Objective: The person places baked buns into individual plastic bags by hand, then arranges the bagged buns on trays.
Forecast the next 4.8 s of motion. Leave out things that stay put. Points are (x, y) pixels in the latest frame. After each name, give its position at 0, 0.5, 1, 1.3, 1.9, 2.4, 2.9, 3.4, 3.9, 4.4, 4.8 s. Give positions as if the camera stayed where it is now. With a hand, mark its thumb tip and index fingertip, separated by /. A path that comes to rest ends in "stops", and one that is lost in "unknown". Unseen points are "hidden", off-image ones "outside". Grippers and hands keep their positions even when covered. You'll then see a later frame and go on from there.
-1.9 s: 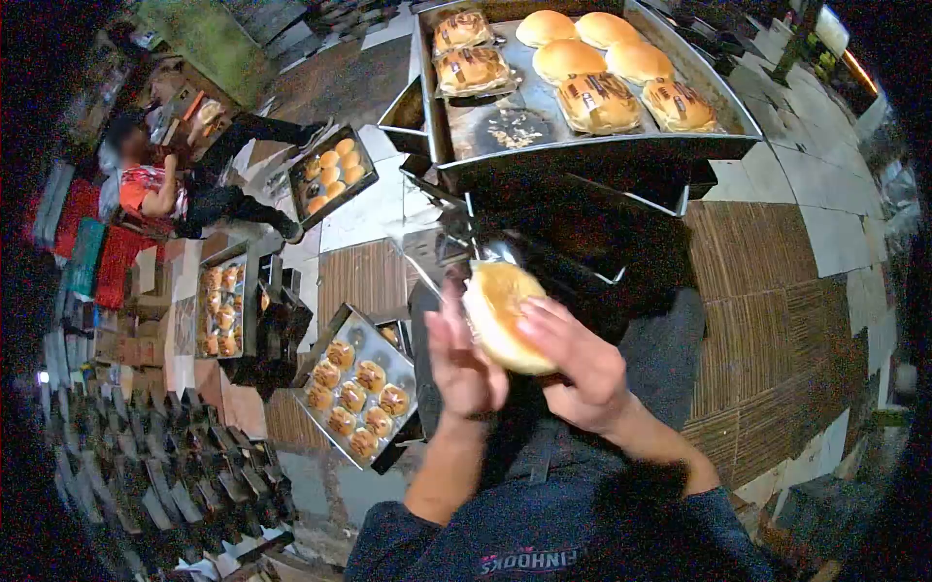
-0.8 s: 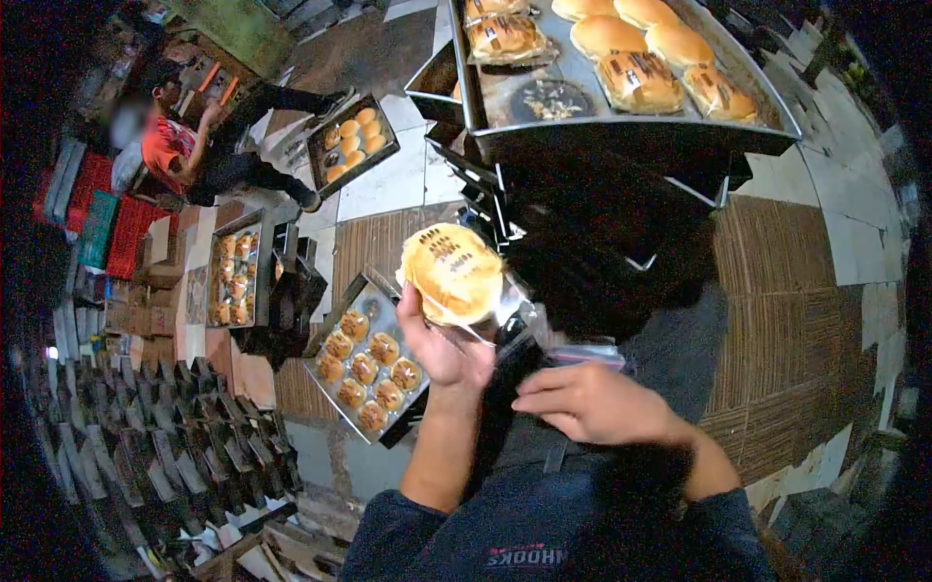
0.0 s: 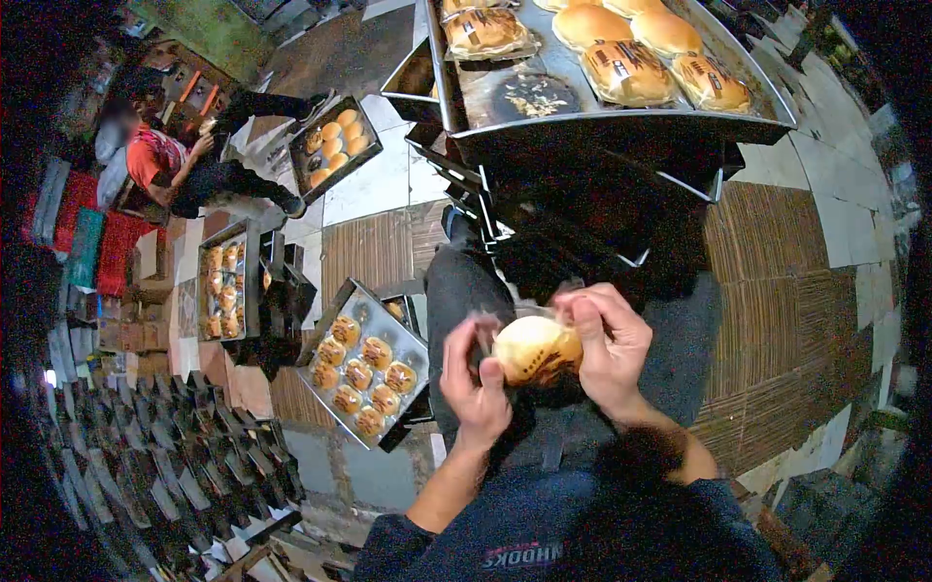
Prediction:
round golden bun: (537, 351) (472, 321) (479, 324) (476, 363) (580, 58) (515, 83) stops
round golden bun: (590, 26) (590, 26) (590, 26) (590, 26) (590, 26) (590, 26) (590, 26) (584, 30) (617, 25) (665, 191) (607, 320)
clear printed plastic bag: (534, 348) (472, 326) (480, 327) (476, 366) (580, 61) (515, 85) stops
clear printed plastic bag: hidden hidden hidden hidden hidden hidden (621, 333) (513, 270) (501, 261) (518, 270) (499, 275)
left hand: (479, 346)/(475, 315) (424, 342)/(421, 334) (424, 348)/(430, 356) (428, 386)/(428, 391) (490, 318)/(483, 306) (572, 357)/(561, 351) (574, 327)/(576, 316) (469, 252)/(480, 253) (459, 247)/(467, 254) (445, 254)/(460, 248) (463, 294)/(487, 253)
right hand: (556, 321)/(557, 314) (508, 310)/(509, 307) (516, 300)/(524, 324) (534, 341)/(537, 340) (642, 25)/(641, 19) (589, 359)/(589, 347) (686, 309)/(686, 307) (555, 9)/(564, 3) outside (716, 207)/(684, 141) (630, 382)/(620, 321)

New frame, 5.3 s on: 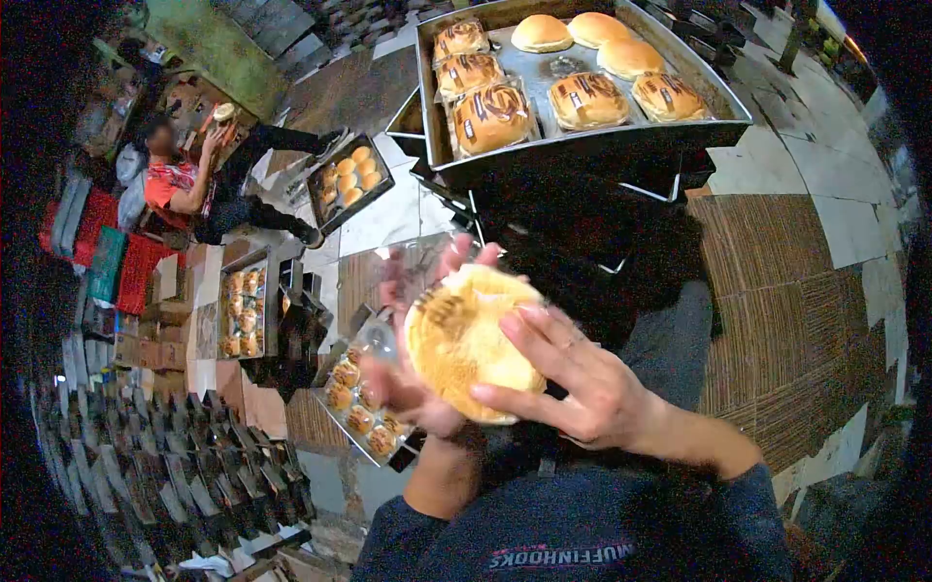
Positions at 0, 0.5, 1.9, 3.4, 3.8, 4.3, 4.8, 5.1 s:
round golden bun: (475, 342) (483, 295) (477, 321) (544, 58) stops
clear printed plastic bag: (441, 313) (479, 301) (480, 325) (544, 60) stops
clear printed plastic bag: hidden hidden hidden hidden hidden hidden (544, 261) (486, 271)
left hand: (398, 371)/(442, 260) (422, 303)/(456, 271) (440, 322)/(435, 320) (554, 369)/(552, 363) (583, 359)/(576, 345) (575, 354)/(567, 347) (506, 258)/(512, 261) (459, 254)/(465, 255)
right hand: (538, 392)/(492, 372) (504, 404)/(497, 389) (477, 293)/(481, 291) (548, 323)/(540, 312) (593, 353)/(596, 347) (590, 346)/(591, 328) (601, 255)/(594, 241) (591, 53)/(599, 40)

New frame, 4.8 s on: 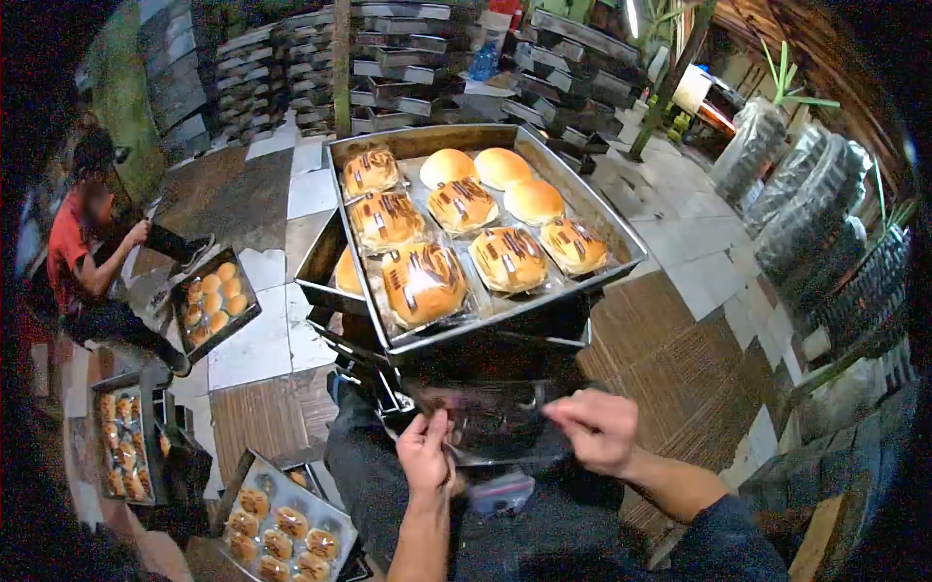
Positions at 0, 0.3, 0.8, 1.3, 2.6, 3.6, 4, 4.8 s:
round golden bun: (533, 201) (531, 202) (541, 197) (537, 405) (416, 442) (366, 471) (463, 499) (462, 491)
clear printed plastic bag: (492, 420) (426, 435) (428, 443) (435, 427) (395, 440) (368, 476) (456, 497) (462, 489)
left hand: (441, 417)/(445, 418) (384, 415)/(388, 414) (371, 412)/(379, 407) (401, 435)/(405, 430) (449, 494)/(426, 438) (333, 482)/(377, 446) (431, 511)/(406, 485) (410, 490)/(406, 485)
right hand: (558, 412)/(554, 404) (517, 208)/(518, 189) (525, 203)/(526, 170) (591, 398)/(564, 367) (500, 522)/(465, 502) (548, 524)/(529, 524) (484, 482)/(487, 472) (486, 458)/(480, 460)

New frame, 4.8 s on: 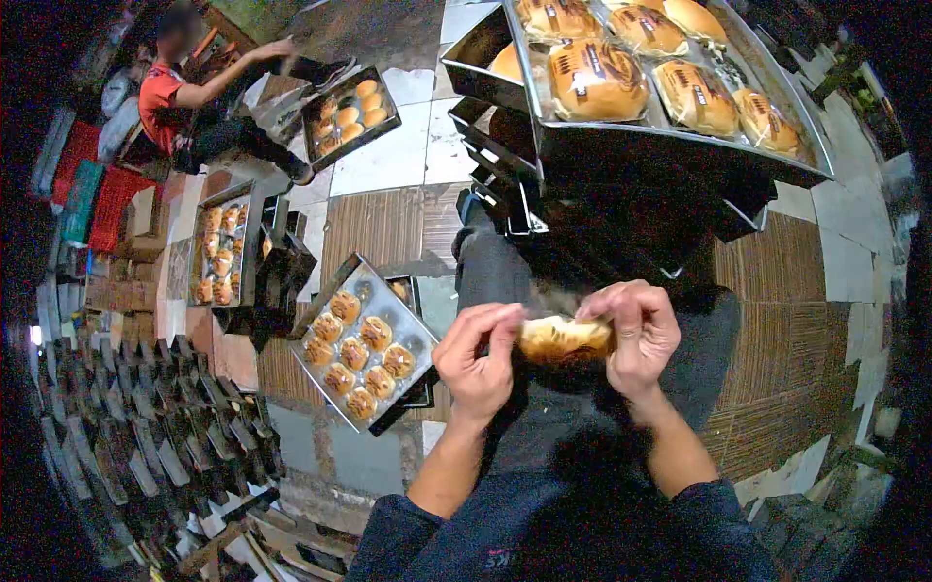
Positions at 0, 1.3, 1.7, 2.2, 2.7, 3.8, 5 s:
round golden bun: (565, 343) (514, 363) (502, 331) (724, 57) stops
round golden bun: (695, 20) (695, 20) (695, 20) (695, 20) (695, 20) (700, 19) (585, 338)
clear printed plastic bag: (565, 342) (512, 364) (502, 331) (724, 59) stops
clear printed plastic bag: hidden hidden hidden (556, 295) (616, 363) (492, 277) (563, 295)
left hand: (513, 317)/(510, 309) (472, 386)/(467, 389) (424, 320)/(436, 313) (603, 332)/(596, 315) (612, 361)/(600, 345) (465, 249)/(472, 242) (522, 373)/(560, 273)
right hand: (619, 306)/(610, 307) (559, 346)/(565, 366) (537, 369)/(524, 313) (812, 151)/(811, 145) (651, 345)/(650, 335) outside/(691, 8) (627, 418)/(614, 394)

